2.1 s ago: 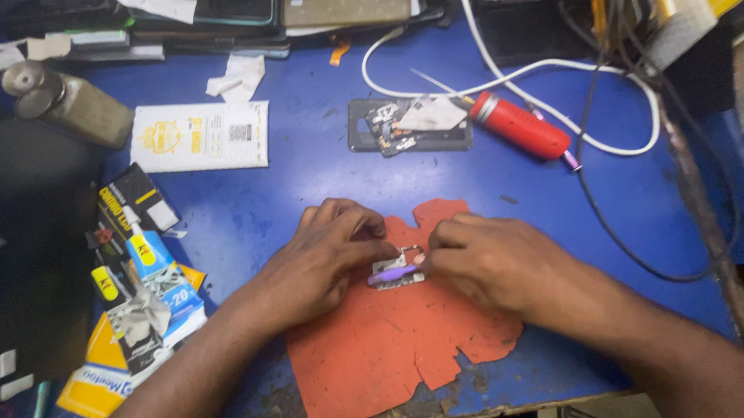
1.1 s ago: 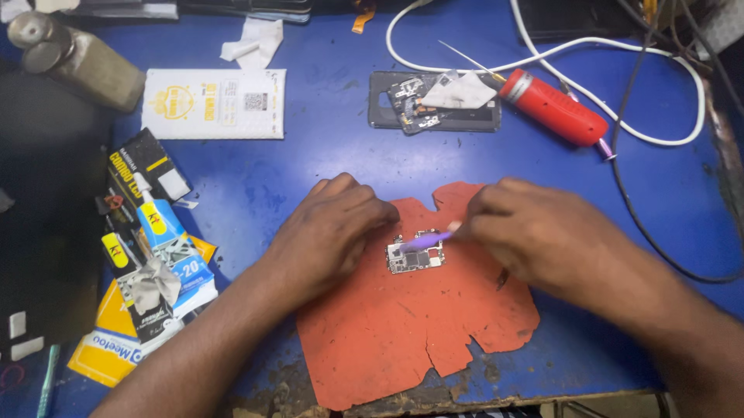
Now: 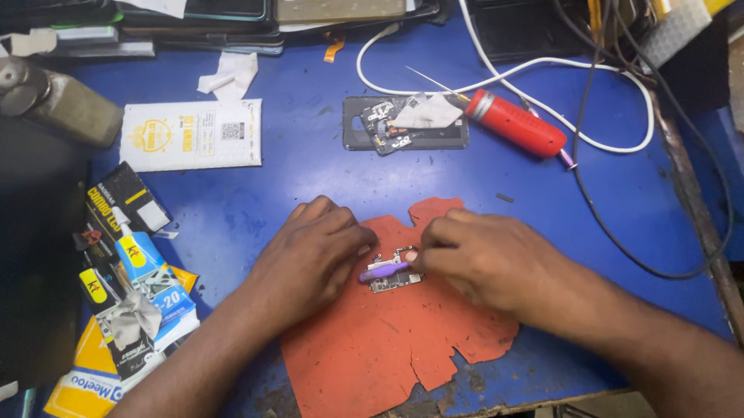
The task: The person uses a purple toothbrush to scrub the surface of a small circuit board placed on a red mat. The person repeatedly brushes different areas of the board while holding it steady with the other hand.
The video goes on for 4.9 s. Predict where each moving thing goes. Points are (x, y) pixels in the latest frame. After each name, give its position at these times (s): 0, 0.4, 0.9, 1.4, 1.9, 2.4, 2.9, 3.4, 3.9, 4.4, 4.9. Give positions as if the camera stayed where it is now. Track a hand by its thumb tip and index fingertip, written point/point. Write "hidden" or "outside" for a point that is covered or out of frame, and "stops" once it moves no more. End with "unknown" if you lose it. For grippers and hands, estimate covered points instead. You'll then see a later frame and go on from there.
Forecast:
purple toothbrush: (393, 268) (405, 261) (393, 268) (403, 256) (413, 262) (390, 271) (396, 257) (417, 249) (408, 258) (403, 253) (417, 244)
left hand: (354, 260)/(369, 246) (353, 260)/(370, 246) (361, 258)/(369, 246) (360, 259)/(370, 247) (363, 259)/(369, 247) (362, 261)/(368, 247) (357, 258)/(368, 246) (365, 275)/(373, 253) (376, 294)/(381, 253) stops
right hand: (457, 271)/(425, 258) (454, 271)/(430, 256) (453, 270)/(426, 255) (449, 271)/(424, 254) (459, 270)/(434, 254) (454, 270)/(428, 263) (458, 267)/(431, 253) (455, 260)/(439, 246) (465, 262)/(438, 250) (461, 270)/(441, 252) (458, 253)/(435, 239)

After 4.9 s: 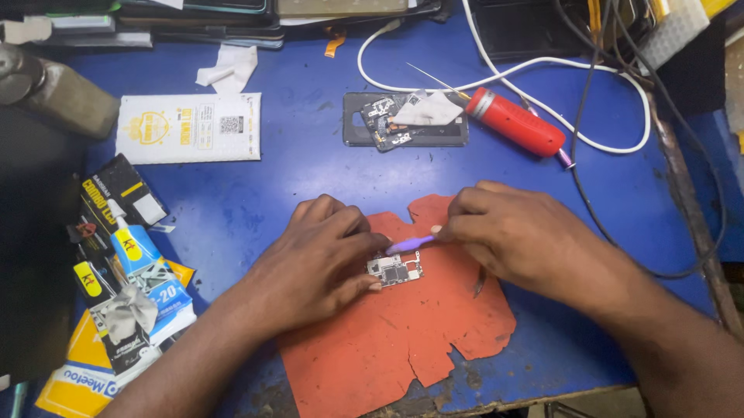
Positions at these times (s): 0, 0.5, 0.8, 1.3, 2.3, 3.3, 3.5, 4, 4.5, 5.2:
purple toothbrush: (417, 242) (411, 246) (416, 245) (407, 263) (392, 275) (402, 279) (390, 276) (414, 259) (391, 277) (410, 266)
left hand: (372, 290)/(383, 248) (374, 289)/(381, 245) (373, 288)/(382, 244) (371, 297)/(386, 254) (349, 264)/(389, 255) (346, 266)/(381, 254) (356, 267)/(384, 252) (347, 268)/(384, 256) (359, 265)/(387, 252) (348, 267)/(386, 253)
right hand: (458, 251)/(435, 236) (467, 258)/(444, 245) (464, 250)/(450, 239) (465, 274)/(440, 261) (458, 277)/(432, 266) (471, 290)/(434, 272) (453, 282)/(429, 267) (456, 270)/(436, 259) (450, 283)/(420, 268) (463, 281)/(437, 266)

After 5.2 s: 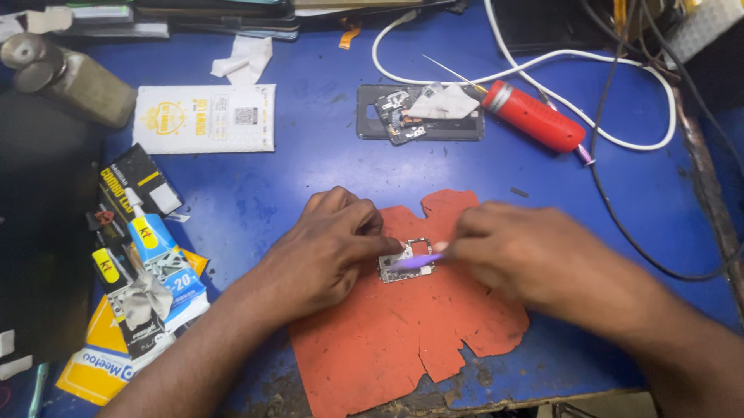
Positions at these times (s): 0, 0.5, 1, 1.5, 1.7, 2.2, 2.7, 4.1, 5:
purple toothbrush: (422, 261) (406, 267) (427, 260) (403, 269) (423, 256) (419, 263) (404, 265) (429, 260) (418, 266)

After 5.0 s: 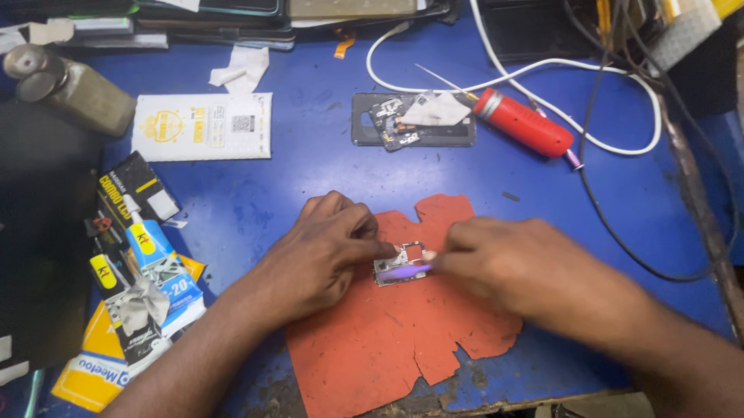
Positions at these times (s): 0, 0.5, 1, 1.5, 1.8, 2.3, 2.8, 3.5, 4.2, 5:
purple toothbrush: (413, 271) (416, 263) (421, 275) (399, 275) (392, 268) (407, 252) (411, 255) (414, 249) (397, 264) (394, 265)
right hand: (475, 278)/(448, 266) (468, 275)/(450, 262) (466, 290)/(445, 278) (466, 287)/(446, 273) (447, 273)/(417, 252) (456, 271)/(433, 254) (458, 276)/(435, 259) (472, 274)/(441, 253) (456, 266)/(426, 250) (451, 269)/(426, 255)

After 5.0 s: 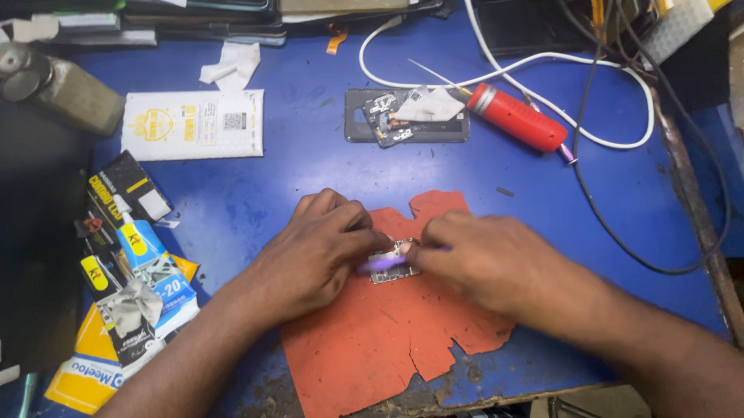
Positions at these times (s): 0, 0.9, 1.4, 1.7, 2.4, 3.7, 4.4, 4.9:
purple toothbrush: (388, 262) (386, 266) (399, 250) (400, 253) (394, 269) (415, 259) (413, 263) (411, 275)
left hand: (355, 261)/(386, 245) (351, 260)/(385, 243) (349, 259)/(387, 244) (350, 260)/(388, 245) (355, 260)/(387, 243) (349, 267)/(387, 250) (341, 269)/(386, 255) (350, 263)/(387, 252)
right hand: (445, 266)/(420, 252) (439, 264)/(411, 247) (439, 263)/(425, 253) (447, 264)/(426, 253) (453, 274)/(428, 261) (462, 278)/(442, 262) (454, 279)/(428, 261) (469, 285)/(452, 272)

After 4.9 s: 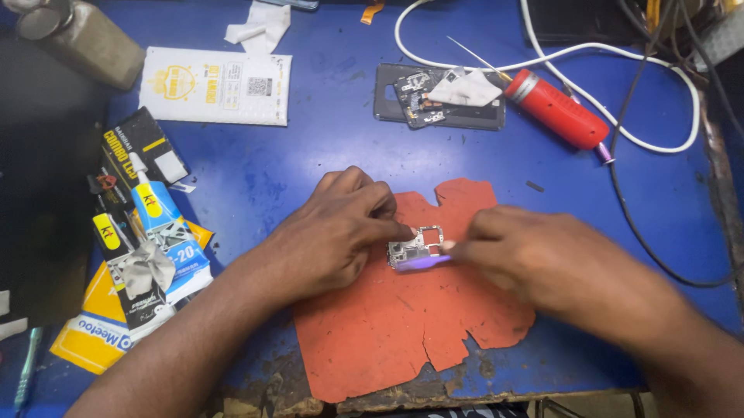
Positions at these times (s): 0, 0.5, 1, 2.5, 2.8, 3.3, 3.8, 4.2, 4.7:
purple toothbrush: (429, 261) (428, 249) (428, 249) (446, 245) (435, 244) (451, 233) (429, 257) (436, 244) (418, 256)
left hand: (369, 243)/(409, 236) (364, 248)/(409, 240) (372, 243)/(409, 234) (388, 269)/(398, 242) (383, 268)/(398, 251) (364, 258)/(393, 251) (365, 257)/(391, 252) (370, 251)/(389, 250) (372, 250)/(388, 244)
right hand: (489, 277)/(472, 263) (483, 272)/(462, 250) (485, 264)/(443, 243) (474, 233)/(485, 210) (465, 230)/(482, 214) (474, 222)/(496, 209) (466, 235)/(488, 220) (463, 236)/(480, 220) (457, 244)/(481, 227)

